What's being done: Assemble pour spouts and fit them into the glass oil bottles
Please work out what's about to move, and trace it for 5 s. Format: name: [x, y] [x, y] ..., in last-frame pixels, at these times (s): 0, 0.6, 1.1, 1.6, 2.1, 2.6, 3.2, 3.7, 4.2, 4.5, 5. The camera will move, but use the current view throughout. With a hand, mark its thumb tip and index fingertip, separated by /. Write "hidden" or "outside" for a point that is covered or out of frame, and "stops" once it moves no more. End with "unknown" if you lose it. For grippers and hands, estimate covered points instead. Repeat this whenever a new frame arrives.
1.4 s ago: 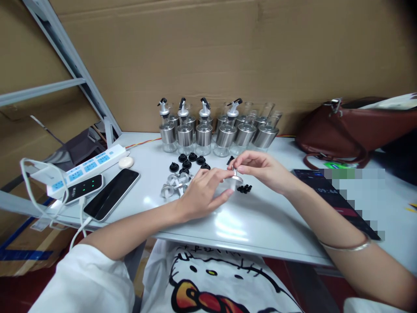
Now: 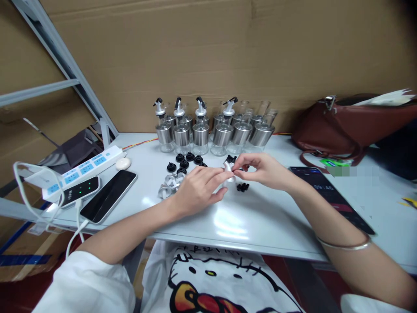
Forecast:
silver pour spout body: [229, 171] [227, 178] [229, 179] [226, 178] [230, 178] [230, 164] [232, 160] [232, 161] [232, 160] [233, 158] [229, 163]
round black stopper: [198, 160] [198, 160] [198, 160] [198, 160] [198, 160] hidden hidden hidden hidden [211, 160] [221, 166]
left hand: [226, 187]/[232, 176] [217, 186]/[230, 185] [217, 186]/[233, 186] [219, 183]/[228, 179] [218, 185]/[231, 184] [211, 169]/[216, 162] [204, 166]/[207, 165] [201, 165]/[203, 165] [201, 165]/[205, 166] [208, 163]/[209, 161] [213, 176]/[218, 177]
right hand: [232, 173]/[235, 174] [233, 168]/[233, 168] [229, 171]/[232, 170] [230, 187]/[227, 167] [228, 185]/[229, 173] [234, 169]/[244, 159] [236, 161]/[244, 153] [236, 162]/[243, 155] [236, 161]/[243, 155] [237, 154]/[237, 147] [235, 157]/[235, 157]

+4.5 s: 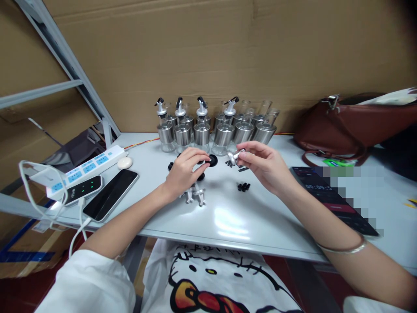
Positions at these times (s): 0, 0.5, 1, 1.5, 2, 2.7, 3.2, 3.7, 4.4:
silver pour spout body: [234, 157] [230, 162] [231, 165] [229, 168] [228, 170] [228, 170] [219, 169] [219, 165] [219, 171]
round black stopper: [212, 160] [221, 166] [225, 167] [224, 168] [223, 170] [223, 171] [216, 171] [217, 168] [218, 174]
left hand: [209, 163]/[210, 161] [213, 176]/[219, 177] [211, 174]/[223, 172] [212, 175]/[224, 173] [213, 176]/[224, 175] [215, 176]/[228, 168] [220, 179]/[226, 165] [216, 173]/[217, 157] [217, 180]/[220, 161]
right hand: [237, 154]/[238, 147] [235, 157]/[236, 157] [236, 161]/[232, 161] [230, 169]/[229, 165] [228, 171]/[227, 168] [226, 171]/[223, 171] [219, 173]/[215, 168] [218, 174]/[221, 167] [219, 181]/[221, 170]

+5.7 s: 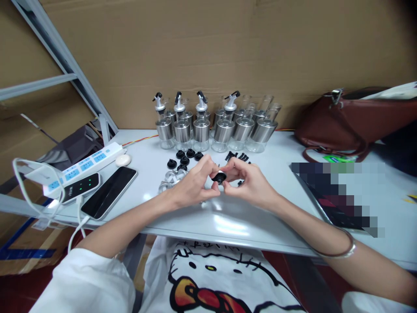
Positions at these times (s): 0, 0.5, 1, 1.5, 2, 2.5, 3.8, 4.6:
silver pour spout body: [219, 172] [222, 160] [218, 159] [218, 161] [228, 169] [230, 173] [231, 175] [228, 172]
round black stopper: [219, 177] [222, 166] [218, 166] [217, 174] [223, 180] [224, 183] [222, 189] [219, 179]
black spout lever: hidden hidden hidden [245, 165] [240, 165] [237, 172] [236, 177] [234, 168]
left hand: [213, 182]/[212, 180] [220, 173]/[223, 162] [219, 173]/[227, 160] [222, 177]/[223, 167] [219, 179]/[230, 178] [222, 183]/[233, 181] [226, 190]/[233, 187] [222, 182]/[224, 178]
right hand: [220, 185]/[224, 176] [222, 176]/[228, 165] [223, 170]/[225, 164] [250, 151]/[249, 155] [236, 161]/[245, 161] [235, 164]/[230, 160] [235, 185]/[229, 165] [225, 178]/[227, 166]

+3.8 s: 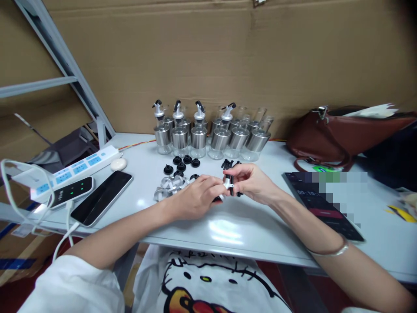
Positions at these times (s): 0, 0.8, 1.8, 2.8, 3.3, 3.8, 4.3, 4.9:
silver pour spout body: [227, 183] [224, 180] [225, 180] [240, 119] [251, 119] [301, 122] [251, 160] [254, 146]
round black stopper: [218, 197] [216, 187] [214, 186] hidden hidden hidden hidden [251, 152]
black spout lever: [232, 185] [230, 177] [232, 176] [240, 113] [252, 115] [312, 112] [252, 154] [263, 138]
glass oil bottle with steel sleeve: [238, 141] [238, 141] [238, 141] [238, 141] [238, 139] [247, 158] [235, 205] [231, 199]
left hand: [222, 198]/[229, 195] [219, 190]/[221, 186] [218, 189]/[224, 183] [233, 230]/[238, 231] [231, 227]/[238, 225] [233, 216]/[233, 187] [239, 254]/[241, 211] [233, 240]/[235, 202]
right hand: [231, 193]/[225, 174] [221, 186]/[223, 174] [240, 175]/[226, 173] [225, 125]/[236, 108] [241, 120]/[242, 117] [266, 111]/[272, 116] [226, 158]/[229, 162] [250, 137]/[249, 139]

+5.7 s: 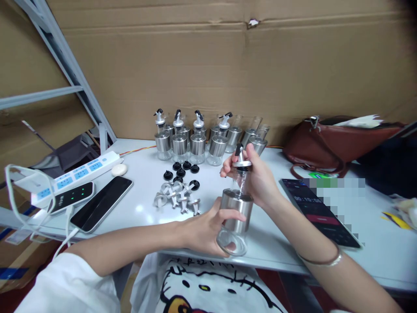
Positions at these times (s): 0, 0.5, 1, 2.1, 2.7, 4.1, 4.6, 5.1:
silver pour spout body: [242, 161] [236, 159] [224, 155] [230, 161] [231, 154] [242, 125] stops
round black stopper: [242, 168] [235, 166] [224, 161] [229, 168] [230, 161] [239, 131] [243, 130] [243, 130]
black spout lever: [239, 150] [237, 149] [225, 144] [231, 152] [232, 143] [245, 118] stops
glass oil bottle with steel sleeve: [236, 211] [232, 207] [226, 199] [229, 204] [229, 198] [235, 147] stops
silver pour spout body: [194, 205] [194, 205] [194, 205] [194, 205] [194, 205] [194, 205] [194, 205] [207, 193]
left hand: [235, 250]/[242, 219] [232, 244]/[239, 212] [233, 238]/[232, 204] [228, 237]/[241, 211] [228, 230]/[239, 201] [226, 238]/[237, 247] [227, 238]/[236, 247] [226, 235]/[233, 241]
right hand: [250, 139]/[237, 162] [242, 154]/[234, 155] [220, 173]/[228, 153] [220, 173]/[228, 163] [222, 178]/[232, 153] [233, 142]/[235, 131] [199, 200]/[196, 202] [210, 191]/[206, 192]

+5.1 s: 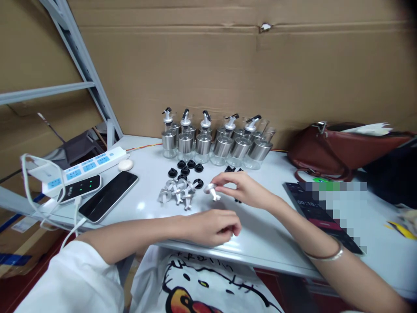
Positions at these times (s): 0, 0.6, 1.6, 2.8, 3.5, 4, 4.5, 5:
silver pour spout body: [212, 191] [232, 200] [220, 186] [220, 186] [220, 187] [223, 189] [224, 189] [227, 185]
small black spout plug: hidden hidden hidden [228, 179] [228, 182] [230, 183] [232, 184] [238, 184]
left hand: [228, 233]/[235, 239] [241, 212]/[236, 212] [225, 180]/[225, 199] [226, 182]/[222, 201] [229, 186]/[229, 197] [231, 189]/[231, 206] [232, 190]/[229, 208] [231, 186]/[228, 202]
right hand: [215, 189]/[211, 190] [225, 196]/[220, 197] [234, 191]/[231, 188] [228, 179]/[230, 180] [231, 182]/[217, 180] [234, 183]/[223, 186] [231, 182]/[223, 186] [237, 180]/[230, 183]

